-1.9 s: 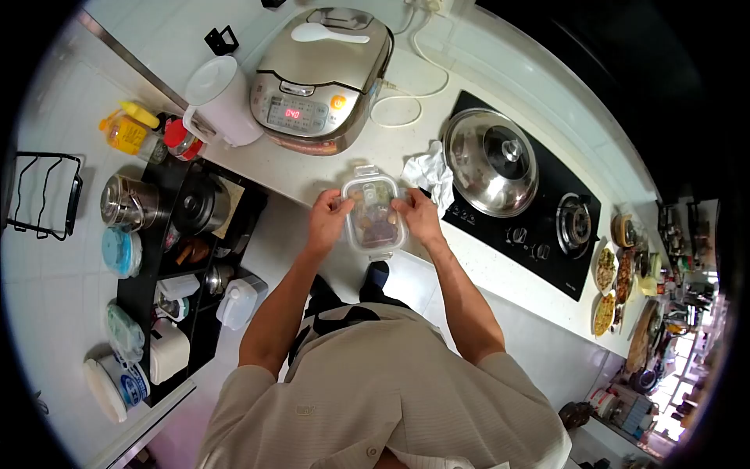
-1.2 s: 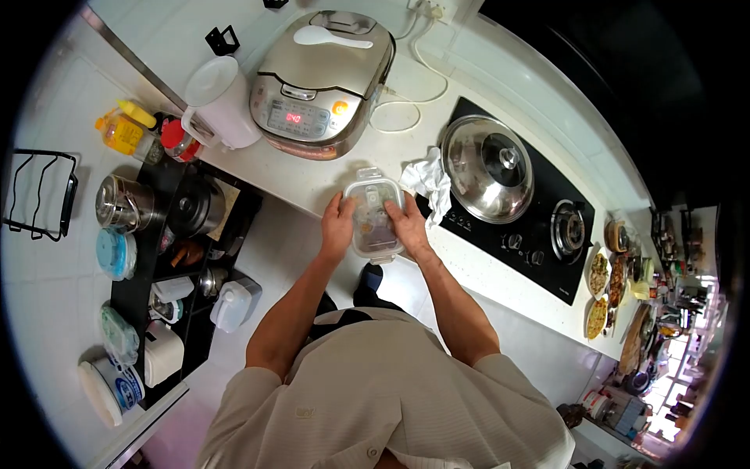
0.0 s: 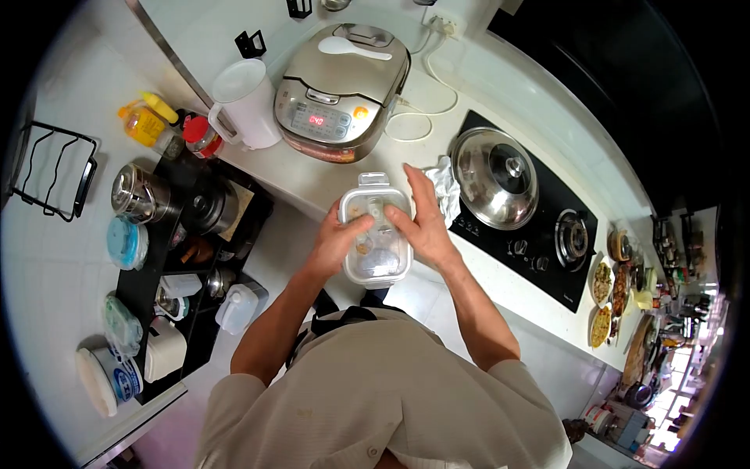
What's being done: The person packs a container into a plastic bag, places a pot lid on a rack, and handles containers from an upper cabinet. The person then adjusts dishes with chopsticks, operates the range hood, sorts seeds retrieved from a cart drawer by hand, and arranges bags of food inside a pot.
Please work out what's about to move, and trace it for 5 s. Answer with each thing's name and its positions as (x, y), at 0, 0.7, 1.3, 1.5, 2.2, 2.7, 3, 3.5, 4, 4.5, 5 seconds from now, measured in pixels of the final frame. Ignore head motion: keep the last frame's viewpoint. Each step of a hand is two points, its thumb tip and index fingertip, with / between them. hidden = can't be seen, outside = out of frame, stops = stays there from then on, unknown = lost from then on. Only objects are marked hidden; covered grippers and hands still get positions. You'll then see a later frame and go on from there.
clear lidded container with food: (376, 234) (344, 207) (344, 218) (361, 222) (387, 205) (385, 203) (379, 201) stops
white cloth: (443, 188) (443, 188) (440, 177) (432, 183) (435, 218) (442, 219) (417, 216) (438, 215) (415, 188) (404, 201) (404, 201)
left hand: (370, 217)/(362, 197) (328, 196)/(317, 182) (331, 207)/(328, 195) (348, 211)/(341, 203) (380, 186)/(374, 181) (379, 185)/(366, 179) (410, 227)/(408, 208) (388, 242)/(385, 204) (213, 299)/(208, 286) (129, 355)/(128, 361) (113, 351)/(114, 351)
right hand: (392, 204)/(413, 169) (416, 204)/(411, 189) (430, 206)/(443, 187) (429, 207)/(431, 193) (442, 229)/(439, 220) (448, 229)/(447, 220) (423, 218)/(420, 209) (447, 200)/(446, 196) (375, 230)/(377, 213) (202, 316)/(195, 304) (180, 302)/(174, 294)

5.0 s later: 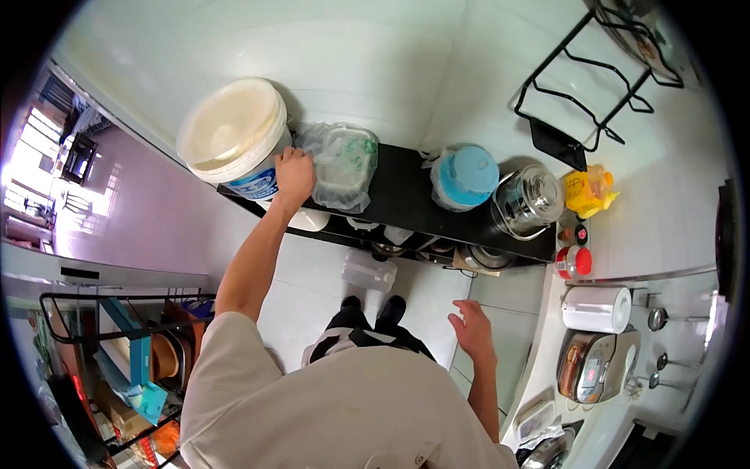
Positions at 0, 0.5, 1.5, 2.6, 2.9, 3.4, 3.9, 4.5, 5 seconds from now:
clear plastic bag with green print: (337, 164) (350, 170) (346, 169) (357, 187) (356, 181) (362, 186) (363, 203) (383, 272) (405, 291)
empty container with teal-trimmed lid: (345, 163) (345, 166) (348, 162) (348, 162) (350, 160) (361, 170) (361, 183) (332, 166) (360, 158)
left hand: (306, 167)/(306, 168) (390, 196)/(400, 180) (312, 184)/(314, 160) (326, 210)/(323, 207) (338, 181)/(338, 185) (343, 182)/(341, 184) (337, 182)/(339, 175) (307, 162)/(316, 160) (344, 159)/(333, 152)
right hand: (453, 317)/(457, 303) (403, 188)/(404, 176) (348, 174)/(343, 153) (379, 186)/(395, 181) (363, 174)/(395, 156) (380, 159)/(396, 147) (395, 181)/(402, 183) (444, 257)/(441, 246) (455, 307)/(464, 290)

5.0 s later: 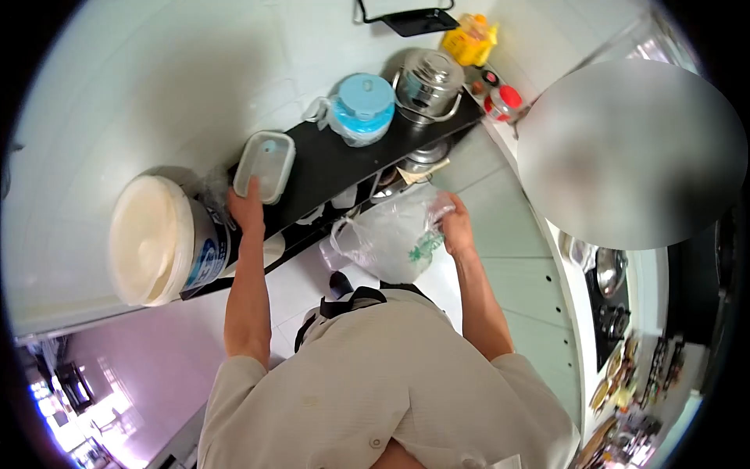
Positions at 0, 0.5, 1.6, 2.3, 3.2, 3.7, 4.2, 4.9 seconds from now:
clear lidded container with food: (574, 251) (574, 251) (574, 251) (574, 251) (574, 251) (572, 242) (567, 249) (613, 278)
clear plastic bag with green print: (393, 234) (405, 258) (528, 304) (510, 322) (525, 276) (531, 246) (555, 276) (603, 279)
left hand: (253, 179)/(239, 182) (384, 234)/(386, 227) (506, 284)/(513, 283) (505, 276)/(500, 270) (552, 247)/(544, 249) (567, 239)/(559, 247) (566, 252)/(557, 251) (618, 248)/(611, 237)
right hand: (443, 212)/(437, 193) (444, 263)/(455, 243) (492, 339)/(490, 336) (542, 334)/(535, 326) (581, 273)/(583, 272) (582, 246)/(581, 251) (582, 260)/(579, 245) (620, 290)/(621, 269)

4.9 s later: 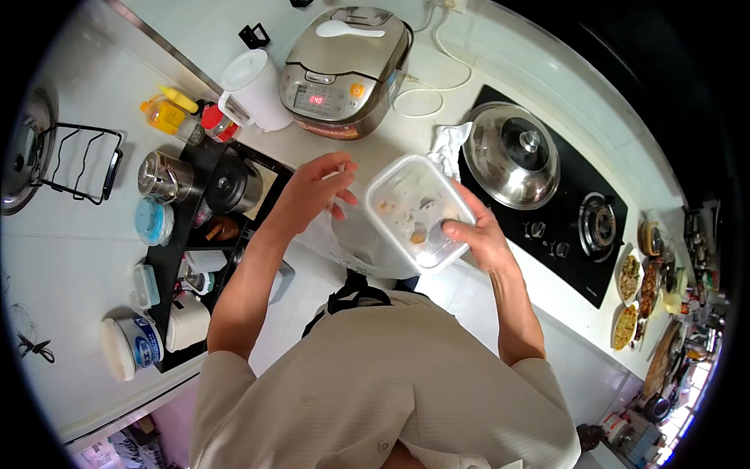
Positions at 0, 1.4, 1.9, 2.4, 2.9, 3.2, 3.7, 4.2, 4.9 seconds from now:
clear lidded container with food: (420, 213) (402, 202) (387, 181) (383, 177) (393, 192) (389, 176) (379, 176) (387, 174) (389, 178)
clear plastic bag with green print: (357, 240) (409, 214) (396, 197) (396, 195) (408, 207) (414, 186) (394, 170) stops
left hand: (349, 175)/(352, 161) (375, 212)/(395, 208) (410, 239)/(418, 240) (428, 255)/(430, 260) (433, 126)/(415, 103) (395, 107)/(389, 117) (326, 118)/(334, 120) (354, 206)/(337, 150) (359, 144)/(364, 146)
right hand: (445, 228)/(449, 181) (413, 221)/(423, 195) (400, 188)/(413, 163) (408, 186)/(415, 161) (467, 224)/(479, 212) (506, 164)/(502, 155) (497, 124)/(495, 112) (432, 170)/(466, 124) (436, 142)/(431, 136)

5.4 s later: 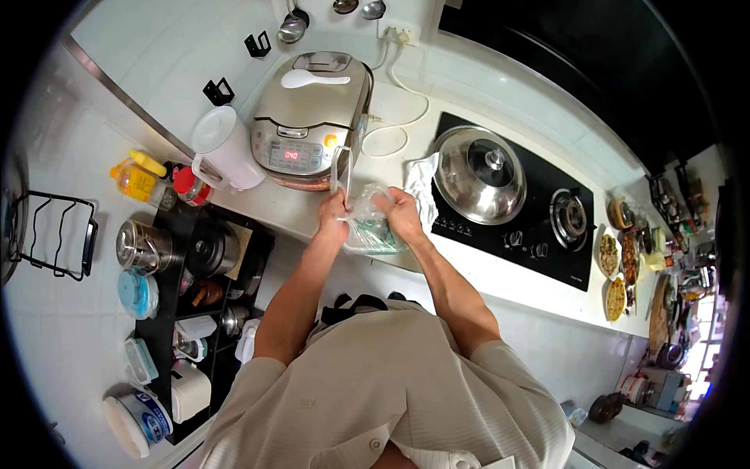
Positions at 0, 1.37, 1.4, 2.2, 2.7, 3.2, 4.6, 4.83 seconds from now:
left hand: (342, 188)/(345, 191) (345, 189)/(348, 197) (345, 189)/(348, 195) (374, 202)/(375, 211) (372, 199)/(369, 201) (382, 215)/(381, 209) (377, 211)/(382, 194) (364, 200)/(373, 182)
right hand: (374, 201)/(374, 194) (378, 184)/(376, 180) (373, 188)/(374, 182) (373, 174)/(371, 177) (377, 192)/(380, 177) (342, 201)/(341, 198) (379, 175)/(370, 169) (374, 184)/(366, 180)

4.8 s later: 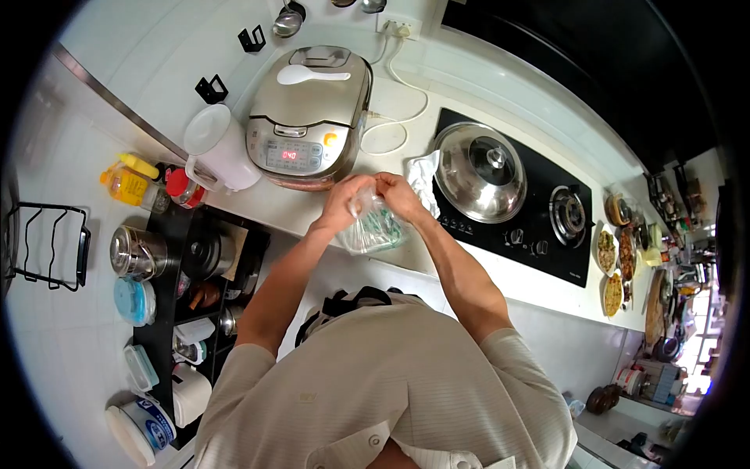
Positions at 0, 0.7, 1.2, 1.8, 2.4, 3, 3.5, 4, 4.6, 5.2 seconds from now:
left hand: (366, 201)/(375, 182) (364, 192)/(354, 183) (363, 192)/(360, 185) (370, 202)/(363, 188) (364, 214)/(370, 207) (363, 251)/(366, 253) (366, 249)/(368, 255) (359, 239)/(367, 245) (363, 242)/(353, 216) (371, 191)/(375, 197)
right hand: (375, 183)/(366, 180) (375, 194)/(370, 191) (371, 180)/(370, 180) (376, 169)/(373, 167) (384, 154)/(381, 161) (387, 145)/(383, 154) (371, 147)/(372, 158) (386, 219)/(385, 212) stops

